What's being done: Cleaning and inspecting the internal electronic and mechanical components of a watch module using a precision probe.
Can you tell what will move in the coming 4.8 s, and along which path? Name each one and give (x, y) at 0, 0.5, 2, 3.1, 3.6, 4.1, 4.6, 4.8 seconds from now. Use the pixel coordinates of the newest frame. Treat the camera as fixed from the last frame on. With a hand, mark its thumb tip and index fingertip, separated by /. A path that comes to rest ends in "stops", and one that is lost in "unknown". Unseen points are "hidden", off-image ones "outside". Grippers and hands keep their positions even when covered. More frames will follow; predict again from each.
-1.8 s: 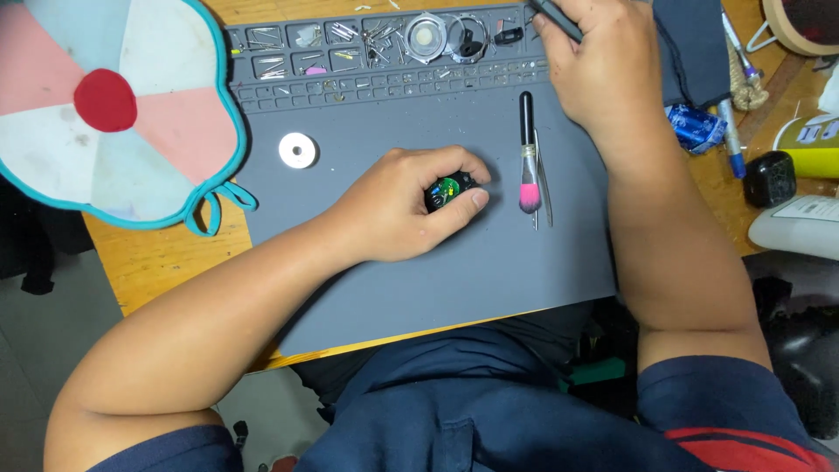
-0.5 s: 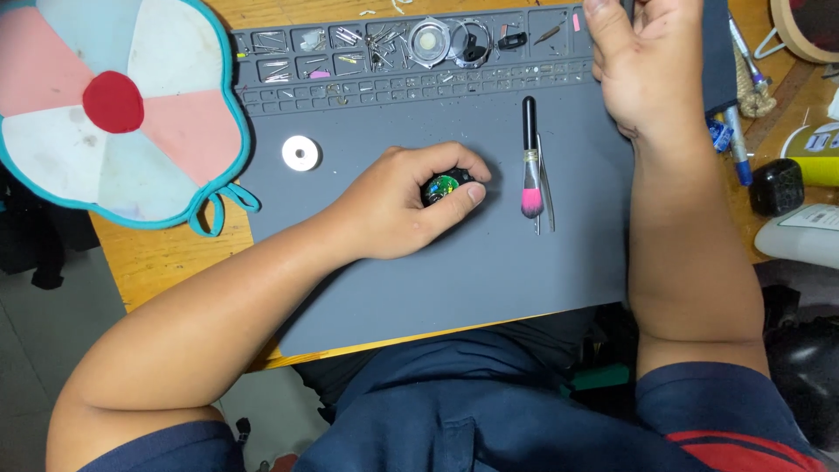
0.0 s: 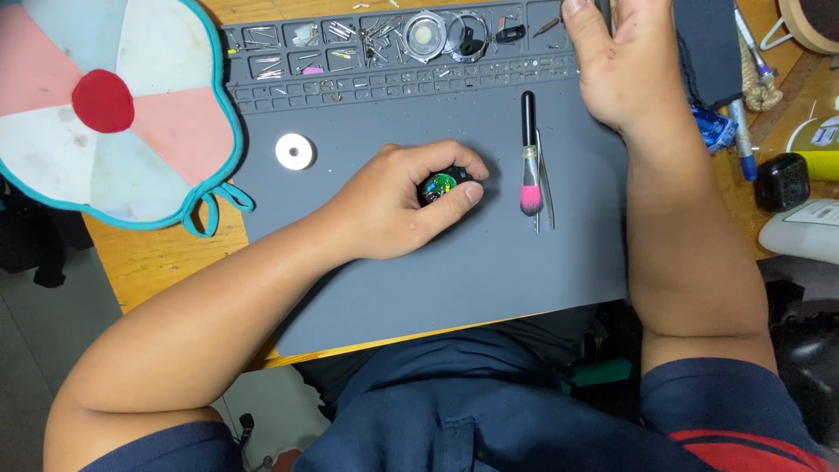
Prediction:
grey precision screwdriver: (618, 1) (605, 4) (572, 111) (618, 114) (602, 151) (558, 168) (568, 146) (571, 133)
black watch case: (444, 187) (443, 186) (392, 132) (406, 136) (416, 124) (426, 130) (425, 139) (425, 140)
green round watch circuit module: (440, 187) (439, 186) (381, 131) hidden (418, 127) (427, 132) (425, 143) (426, 145)
left hand: (475, 190)/(482, 181) (473, 187)/(479, 179) (411, 101)/(426, 108) (420, 121)/(433, 94) (412, 155)/(438, 83) (425, 173)/(446, 85) (434, 173)/(449, 106) (432, 176)/(450, 110)

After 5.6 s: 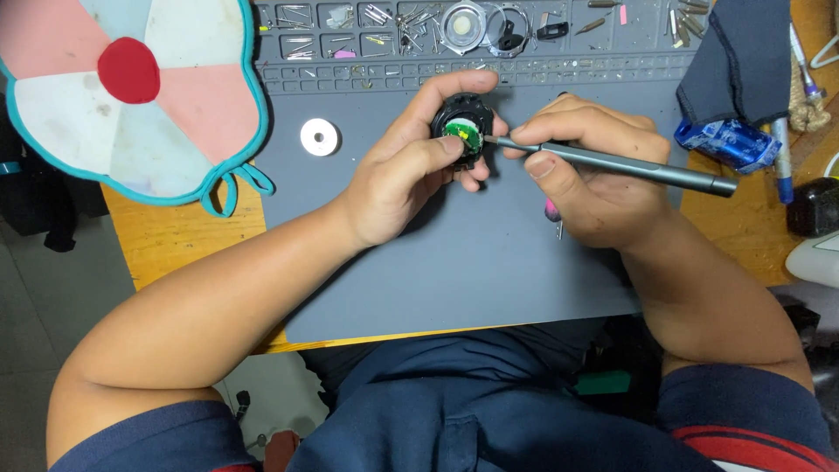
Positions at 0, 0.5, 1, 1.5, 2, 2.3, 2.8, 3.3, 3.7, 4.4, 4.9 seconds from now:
grey precision screwdriver: (611, 163) (567, 145) (533, 161) (557, 162) (597, 174) (576, 177) (608, 165) (605, 185) (563, 202) (557, 202) (552, 203)
black watch case: (463, 127) (475, 124) (466, 125) (429, 108) (463, 125) (462, 125) (476, 135) (459, 141) stops
green round watch circuit module: (461, 136) (475, 124) (473, 135) (495, 158) stops
left hand: (459, 147)/(489, 83) (460, 140)/(487, 71) (473, 136)/(482, 69) (408, 83)/(436, 51) (434, 135)/(483, 69) (438, 129)/(481, 69) (453, 119)/(497, 76) (465, 138)/(492, 105) stops
right hand: (530, 150)/(519, 134) (500, 141)/(521, 106) (484, 149)/(496, 128) (506, 159)/(513, 140) (538, 148)/(534, 117) (530, 169)/(520, 132) (545, 156)/(548, 133) (548, 167)/(535, 154) (505, 178)/(502, 153) (502, 168)/(501, 152) (505, 155)/(498, 153)

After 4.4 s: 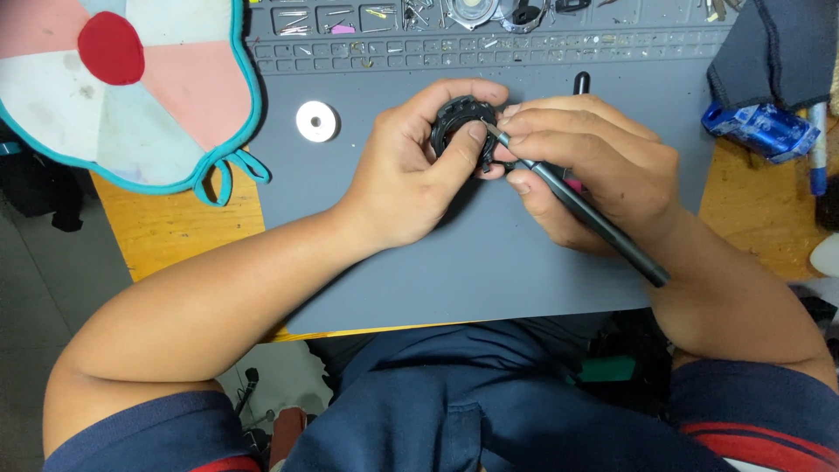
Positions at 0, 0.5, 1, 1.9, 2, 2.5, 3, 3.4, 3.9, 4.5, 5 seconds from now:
grey precision screwdriver: (577, 203) (571, 204) (577, 140) (576, 121) (595, 92) (575, 139) (443, 62) (588, 92) (617, 144) (587, 180) (605, 168)
black watch case: (464, 134) (466, 134) (461, 135) (468, 152) (469, 155) (492, 210) (492, 216) (489, 205) (473, 119) (482, 140) (489, 146)
small black watch button: hidden hidden hidden (518, 118) (546, 76) (508, 134) (456, 81) (416, 40) stops
left hand: (483, 127)/(502, 99) (481, 127)/(504, 96) (478, 136)/(507, 119) (484, 153)/(521, 131) (479, 158)/(524, 132) (484, 219)/(519, 219) (482, 222)/(510, 229) (491, 205)/(527, 198) (476, 123)/(472, 74) (488, 142)/(465, 148) (504, 147)/(469, 141)
right hand: (517, 165)/(517, 147) (520, 150)/(513, 148) (517, 127)/(518, 126) (529, 113)/(529, 111) (547, 80)/(548, 72) (512, 129)/(521, 109) (433, 44)/(402, 39) (517, 62)/(518, 49) (573, 134)/(555, 92) (514, 168)/(542, 146) (555, 144)/(545, 117)

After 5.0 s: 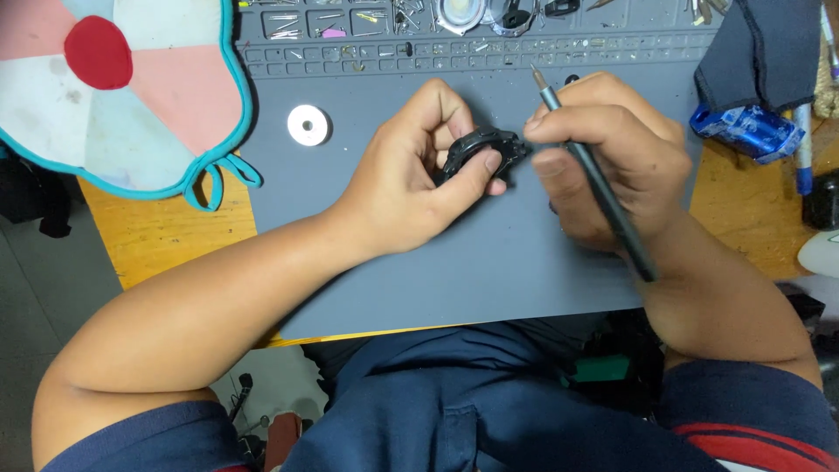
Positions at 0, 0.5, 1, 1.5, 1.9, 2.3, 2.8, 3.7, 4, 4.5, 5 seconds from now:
grey precision screwdriver: (594, 176) (626, 185) (594, 196) (588, 194) (583, 191) (606, 155) (581, 172) (569, 199) (550, 170) (444, 77) (575, 118)
black watch case: (481, 155) (465, 145) (463, 148) (462, 147) (460, 146) (477, 168) (480, 197) (483, 219) (485, 238) (483, 240) (482, 220)
small black watch button: hidden hidden hidden hidden hidden hidden hidden hidden (502, 146) (448, 97) (400, 53)
left hand: (496, 155)/(461, 150) (482, 136)/(501, 118) (479, 139)/(503, 125) (478, 138)/(502, 126) (477, 136)/(501, 124) (492, 162)/(518, 153) (501, 198)/(526, 191) (502, 226)/(523, 226) (496, 243)/(512, 253) (493, 245)/(508, 254) (500, 217)/(506, 211)
right hand: (545, 153)/(536, 125) (523, 177)/(517, 143) (501, 169)/(502, 154) (499, 164)/(500, 150) (495, 156)/(498, 143) (540, 118)/(531, 111) (505, 172)/(509, 159) (526, 185)/(510, 176) (512, 138)/(501, 133) (417, 52)/(413, 65) (495, 88)/(508, 79)

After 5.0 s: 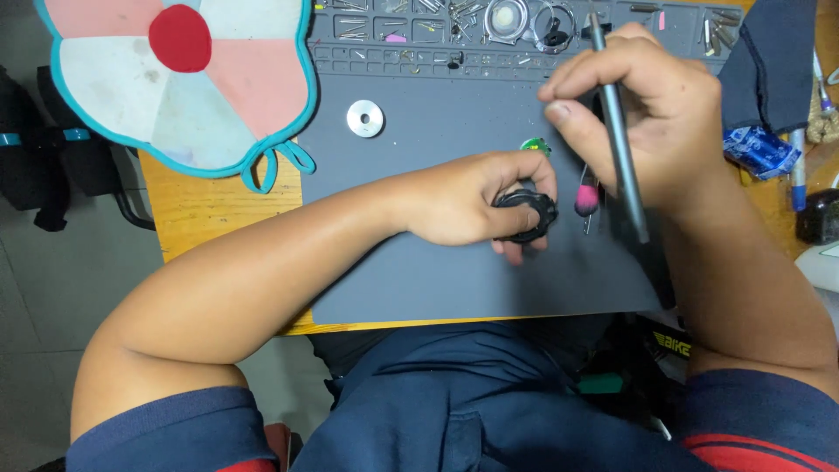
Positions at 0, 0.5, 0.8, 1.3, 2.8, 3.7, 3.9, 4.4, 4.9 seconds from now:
grey precision screwdriver: (619, 126) (683, 164) (625, 191) (604, 191) (600, 167) (515, 79) (509, 84) (695, 140) (627, 171)
black watch case: (523, 216) (508, 122) (506, 127) (507, 136) (508, 162) (525, 203) (523, 205) (514, 136) (504, 126)
left hand: (540, 214)/(545, 209) (519, 110)/(513, 96) (520, 116)/(538, 93) (520, 127)/(543, 106) (525, 158)/(546, 149) (535, 197)/(566, 199) (535, 198)/(562, 204) (530, 131)/(541, 117) (521, 118)/(538, 100)
right hand: (548, 98)/(562, 90) (647, 138)/(602, 108) (565, 154)/(565, 132) (545, 148)/(548, 147) (547, 143)/(546, 146) (487, 55)/(483, 33) (481, 60)/(477, 41) (629, 89)/(604, 66) (562, 156)/(550, 134)

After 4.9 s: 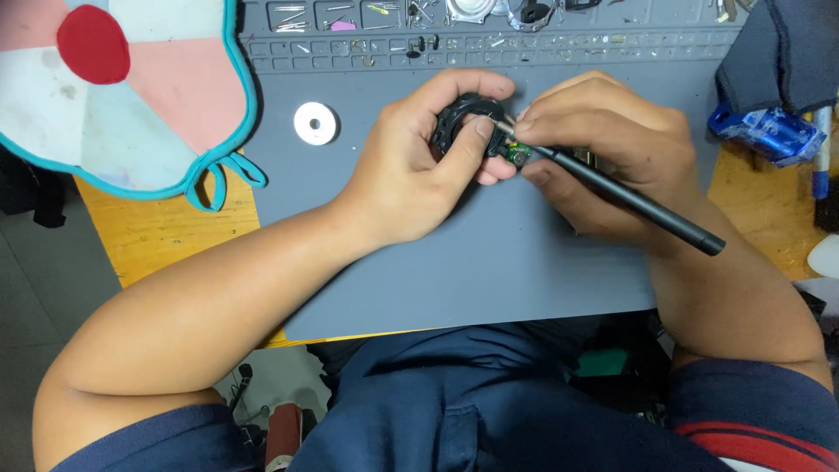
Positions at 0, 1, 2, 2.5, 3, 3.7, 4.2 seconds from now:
grey precision screwdriver: (610, 185) (592, 199) (582, 203) (609, 157) (585, 177) (576, 173) (505, 74)
black watch case: (469, 127) (474, 127) (477, 129) (479, 146) (480, 160) (479, 165) (491, 242)
small black watch button: hidden hidden hidden hidden hidden (514, 143) (448, 45)
left hand: (488, 118)/(508, 95) (488, 118)/(511, 90) (490, 126)/(512, 94) (496, 132)/(521, 121) (498, 156)/(526, 140) (489, 176)/(547, 135) (502, 245)/(529, 264)
right hand: (533, 167)/(521, 138) (533, 156)/(526, 141) (531, 147)/(523, 147) (541, 132)/(538, 125) (527, 146)/(528, 159) (535, 127)/(534, 141) (456, 42)/(458, 44)

